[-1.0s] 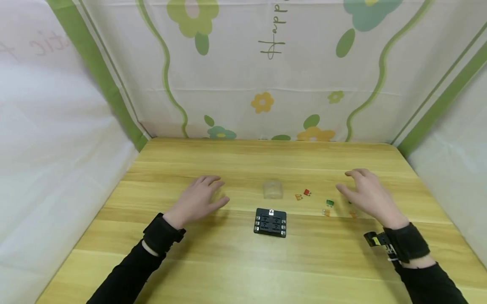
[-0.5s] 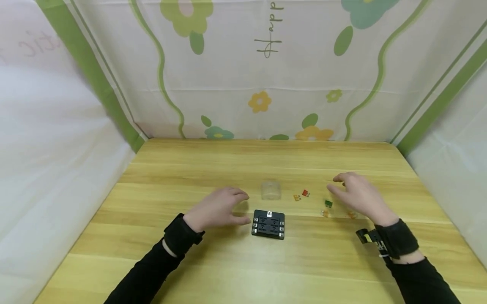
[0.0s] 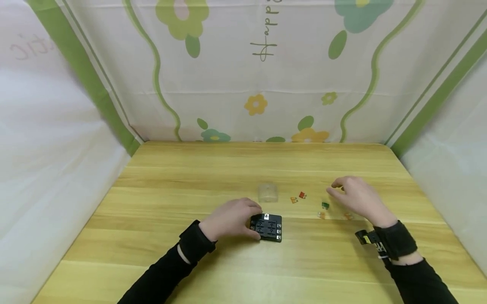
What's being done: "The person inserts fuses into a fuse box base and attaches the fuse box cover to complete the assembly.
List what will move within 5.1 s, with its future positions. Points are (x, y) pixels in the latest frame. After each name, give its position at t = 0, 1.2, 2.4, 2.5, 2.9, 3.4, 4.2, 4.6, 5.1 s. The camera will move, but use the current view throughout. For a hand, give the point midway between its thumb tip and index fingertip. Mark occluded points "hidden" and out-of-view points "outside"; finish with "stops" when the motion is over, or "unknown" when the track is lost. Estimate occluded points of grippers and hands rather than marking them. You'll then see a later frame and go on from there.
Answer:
right hand: (332, 191) (329, 198) (325, 203) (325, 203) (325, 205) (325, 206) (325, 208) (325, 210) (325, 212)

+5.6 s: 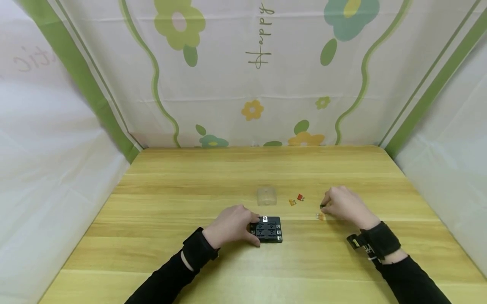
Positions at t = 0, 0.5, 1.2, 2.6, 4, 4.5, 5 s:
green blade fuse: (322, 206) hidden hidden (319, 201) (312, 196) (307, 199) (303, 200)
right hand: (323, 210) (325, 211) (325, 205) (321, 202) (315, 199) (310, 202) (305, 204)

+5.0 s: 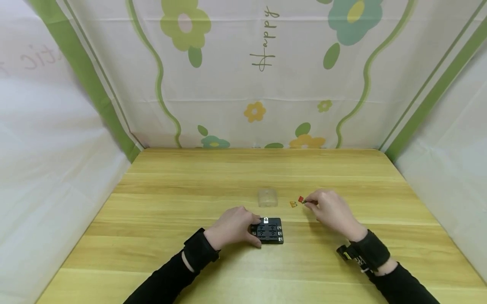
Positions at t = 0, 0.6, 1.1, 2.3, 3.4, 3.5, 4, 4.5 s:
green blade fuse: (304, 202) (297, 204) (290, 208) (272, 218) (263, 220) stops
right hand: (306, 206) (299, 209) (292, 213) (273, 221) (265, 225) (264, 225) (263, 227) (263, 229)

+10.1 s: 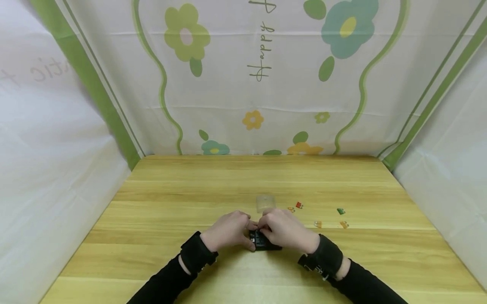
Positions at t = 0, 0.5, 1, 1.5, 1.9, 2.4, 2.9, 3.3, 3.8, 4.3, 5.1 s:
right hand: (260, 233) (259, 234) (259, 235) (261, 235) (260, 235) (261, 236) (262, 235) (269, 219) (290, 202) (300, 200) (300, 205)

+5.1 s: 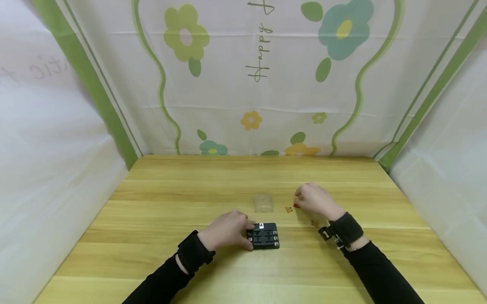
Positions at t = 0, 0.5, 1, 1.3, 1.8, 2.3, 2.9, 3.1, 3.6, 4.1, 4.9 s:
red blade fuse: (296, 205) hidden hidden hidden hidden hidden hidden hidden hidden hidden (292, 194)

